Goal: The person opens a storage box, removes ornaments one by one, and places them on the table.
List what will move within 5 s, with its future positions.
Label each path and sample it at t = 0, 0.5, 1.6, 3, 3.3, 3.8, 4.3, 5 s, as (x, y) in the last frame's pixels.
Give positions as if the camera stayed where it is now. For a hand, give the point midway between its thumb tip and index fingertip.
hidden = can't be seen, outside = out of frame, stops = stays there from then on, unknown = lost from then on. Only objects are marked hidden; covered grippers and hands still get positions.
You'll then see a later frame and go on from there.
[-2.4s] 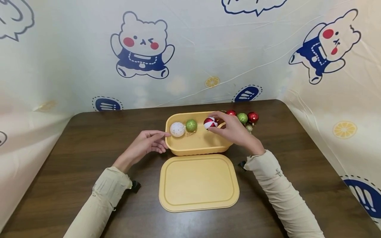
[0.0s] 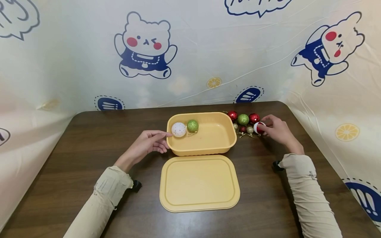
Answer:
right hand: (255, 124) (255, 122) (259, 120) (231, 122) (223, 122) (210, 123) (192, 126) (186, 131)

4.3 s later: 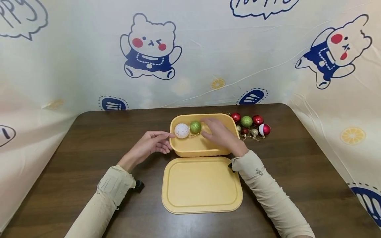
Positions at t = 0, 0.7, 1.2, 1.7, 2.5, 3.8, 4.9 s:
green glitter ball ornament: (196, 127) (198, 131) (199, 132) (199, 133) (199, 133) (200, 132) (218, 133)
right hand: (195, 126) (190, 132) (189, 132) (189, 132) (189, 132) (191, 131) (211, 132)

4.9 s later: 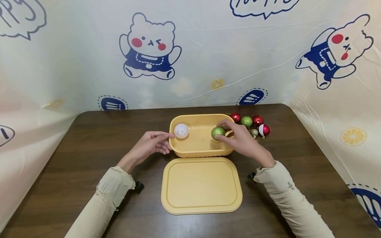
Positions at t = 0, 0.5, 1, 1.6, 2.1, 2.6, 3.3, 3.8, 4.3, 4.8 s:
green glitter ball ornament: (218, 134) (237, 127) (249, 128) (245, 137) stops
right hand: (211, 132) (230, 125) (241, 125) (238, 135) (241, 132) (240, 130) (223, 128) (205, 127) (184, 128) (173, 131)

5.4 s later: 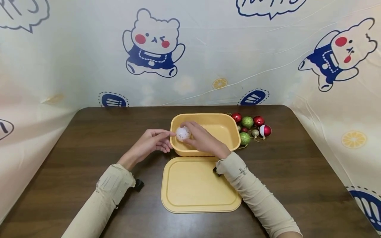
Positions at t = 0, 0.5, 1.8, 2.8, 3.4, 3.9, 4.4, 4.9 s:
white speckled ball ornament: (183, 134) (183, 134) (197, 127) (216, 132) (229, 132) (234, 134) (237, 135) (241, 135)
right hand: (176, 134) (176, 134) (190, 126) (209, 131) (223, 132) (228, 133) (232, 135) (238, 134)

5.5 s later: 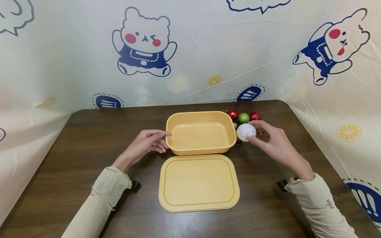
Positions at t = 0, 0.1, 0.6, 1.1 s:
white speckled ball ornament: (246, 132) (249, 132) (257, 134) (256, 137)
right hand: (243, 132) (245, 131) (254, 131) (251, 133)

